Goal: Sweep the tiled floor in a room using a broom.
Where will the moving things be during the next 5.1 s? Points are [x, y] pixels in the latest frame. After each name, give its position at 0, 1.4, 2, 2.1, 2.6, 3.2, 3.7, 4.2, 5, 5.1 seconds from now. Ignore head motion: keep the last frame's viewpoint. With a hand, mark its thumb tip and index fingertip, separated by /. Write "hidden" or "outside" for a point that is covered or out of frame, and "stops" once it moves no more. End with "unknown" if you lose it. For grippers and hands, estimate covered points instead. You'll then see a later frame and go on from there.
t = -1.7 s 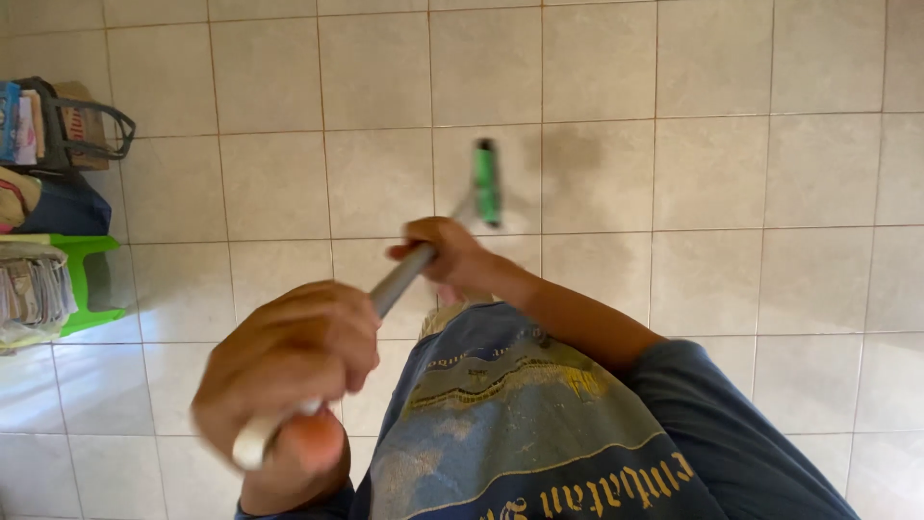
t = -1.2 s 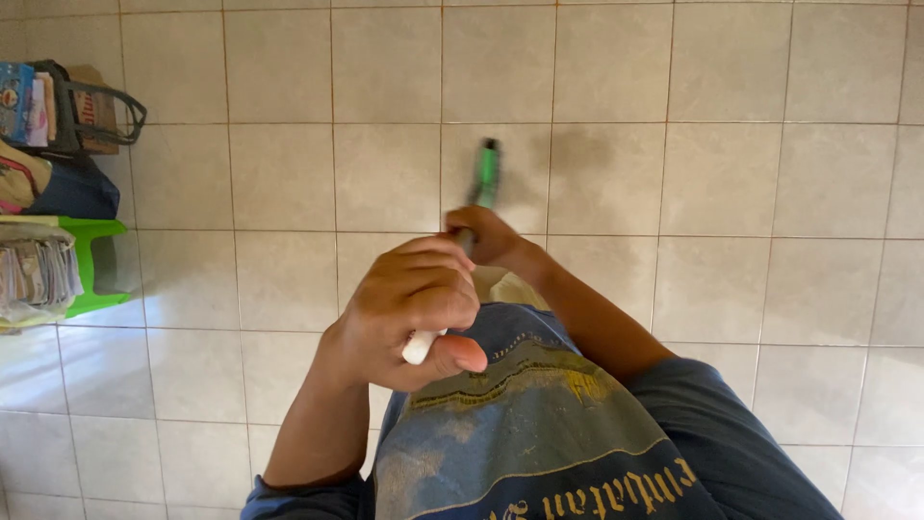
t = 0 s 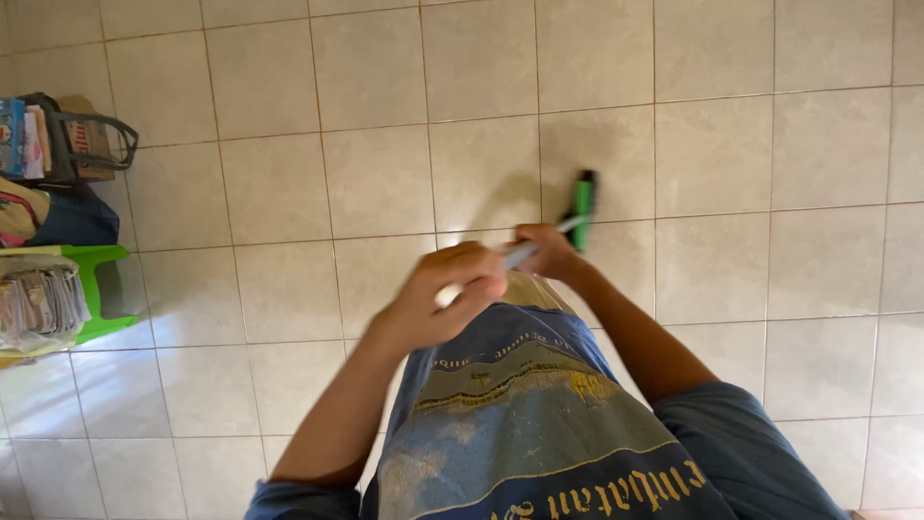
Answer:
green broom with grey handle: [525, 250] [498, 250] [435, 285] [481, 268] [454, 240] [528, 207] [532, 195] [458, 122] outside outside
left hand: [496, 289]/[496, 288] [429, 312]/[449, 301] [472, 390]/[436, 373] [464, 359]/[447, 349] [412, 374]/[410, 371] [558, 286]/[540, 270] [612, 353]/[557, 326] [472, 148]/[442, 137] outside outside
right hand: [512, 255]/[522, 251] [486, 262]/[495, 253] [424, 286]/[427, 283] [459, 280]/[470, 270] [430, 231]/[440, 234] [497, 215]/[509, 205] [482, 181]/[503, 185] [437, 158]/[453, 149] [319, 54]/[342, 45] [334, 46]/[355, 37]

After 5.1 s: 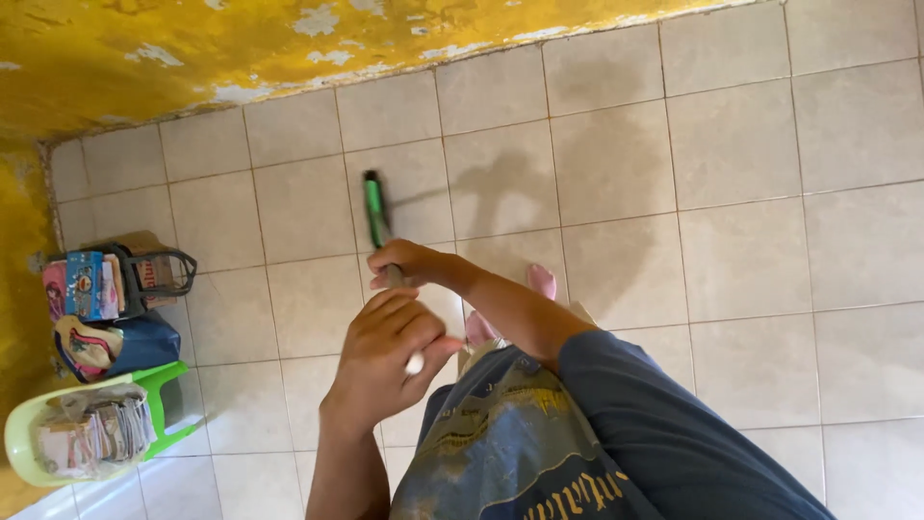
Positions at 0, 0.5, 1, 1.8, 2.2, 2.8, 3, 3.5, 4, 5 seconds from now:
green broom with grey handle: [393, 273] [578, 216] [433, 196] [429, 188] [337, 147] [322, 118] [283, 65] outside [555, 56] [533, 150]
left hand: [463, 343]/[432, 340] [523, 247]/[527, 253] [519, 239]/[489, 239] [312, 195]/[349, 210] [282, 145]/[270, 147] [165, 137]/[190, 167] [289, 32]/[271, 46] outside outside/[495, 7] [443, 115]/[449, 131]
right hand: [370, 288]/[388, 273] [558, 234]/[569, 230] [405, 234]/[422, 219] [424, 223]/[437, 214] [351, 192]/[362, 185] [349, 162]/[356, 155] [286, 129]/[302, 117] [468, 47]/[472, 38] [555, 107]/[562, 102] [530, 177]/[541, 175]

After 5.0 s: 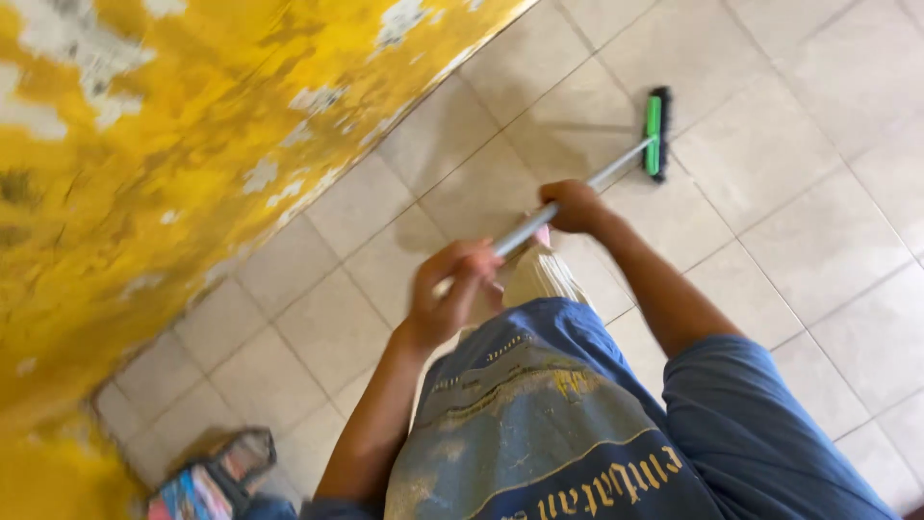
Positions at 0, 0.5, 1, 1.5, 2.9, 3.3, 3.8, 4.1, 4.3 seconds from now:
green broom with grey handle: [547, 212] [517, 252] [755, 196] [752, 242] [795, 107] outside outside outside outside
left hand: [482, 268]/[490, 273] [644, 347]/[613, 332] [765, 217]/[756, 229] outside [917, 91]/[900, 91] outside outside outside outside
right hand: [541, 217]/[550, 210] [468, 272]/[481, 261] [688, 207]/[700, 203] [626, 275]/[639, 268] [688, 143]/[704, 148] [655, 43]/[677, 51] [661, 27]/[685, 31] [783, 42]/[802, 51] outside/[789, 12]

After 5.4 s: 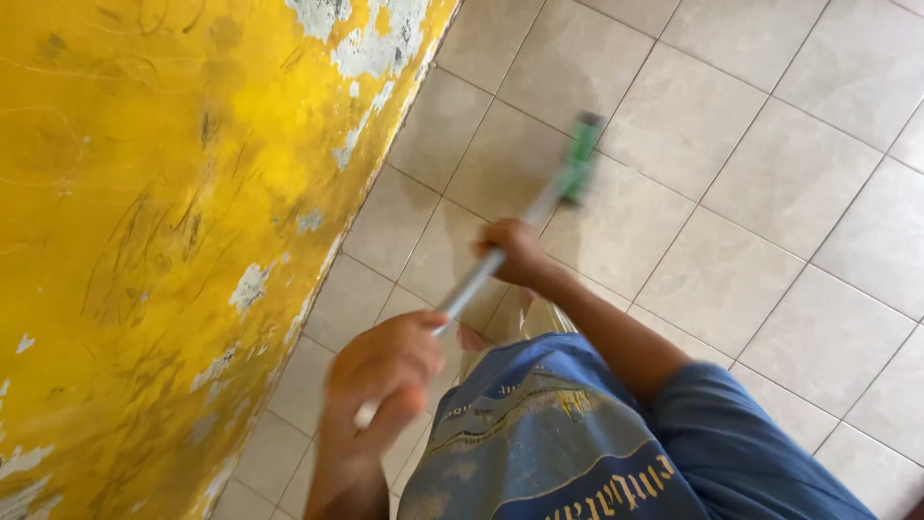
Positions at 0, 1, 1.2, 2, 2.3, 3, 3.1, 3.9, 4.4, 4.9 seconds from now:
green broom with grey handle: [494, 260] [578, 244] [467, 318] [591, 330] [560, 403] outside outside outside [848, 393] [795, 235]
left hand: [429, 395]/[417, 388] [520, 338]/[517, 337] outside [534, 465]/[521, 458] outside outside outside outside outside [800, 280]/[777, 302]
right hand: [477, 249]/[492, 251] [542, 236]/[564, 238] [422, 320]/[449, 305] [560, 277]/[575, 286] [498, 367]/[510, 360] [791, 288]/[812, 300] [783, 350]/[800, 352] outside [683, 341]/[687, 332] [727, 212]/[732, 207]

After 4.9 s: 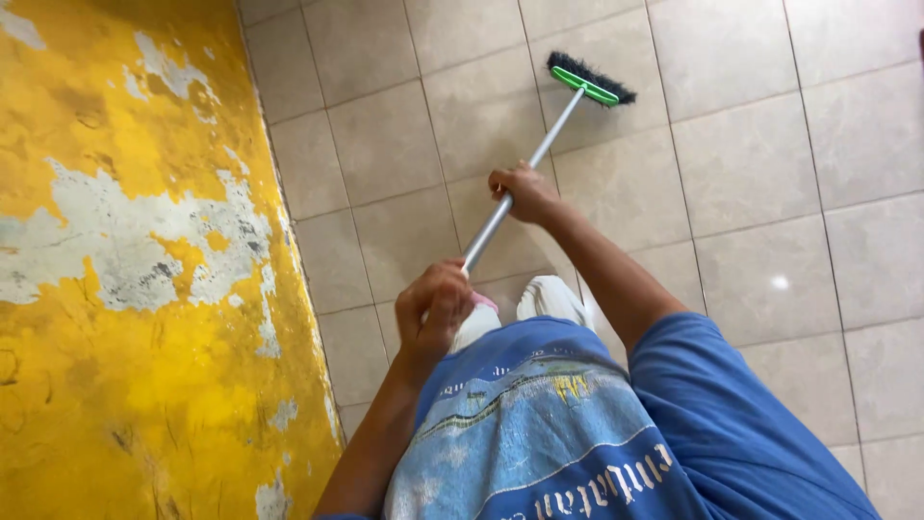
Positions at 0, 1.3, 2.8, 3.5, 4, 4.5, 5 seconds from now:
green broom with grey handle: [507, 202] [210, 210] [211, 64] [167, 16] outside outside outside
left hand: [452, 285]/[461, 305] outside/[30, 344] [74, 9]/[70, 37] outside outside outside outside
right hand: [498, 194]/[495, 190] [259, 252]/[259, 240] [263, 140]/[269, 136] [220, 104]/[226, 98] [274, 60]/[268, 53] outside outside

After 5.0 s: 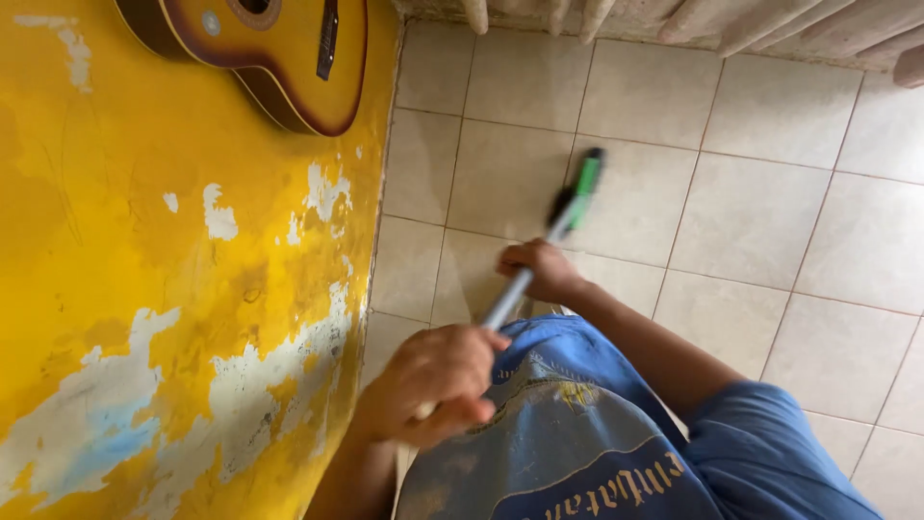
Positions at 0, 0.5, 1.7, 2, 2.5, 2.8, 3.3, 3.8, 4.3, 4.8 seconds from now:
green broom with grey handle: [523, 277] [418, 306] [515, 54] [683, 87] [485, 199] [484, 198] [626, 229] [460, 378] [638, 378] outside
right hand: [504, 274]/[503, 267] [396, 312]/[398, 306] [487, 79]/[489, 73] [651, 111]/[651, 100] [447, 208]/[450, 201] [444, 215]/[446, 212] [592, 221]/[594, 214] [420, 352]/[421, 346] [597, 329]/[594, 325] [596, 465]/[599, 453]

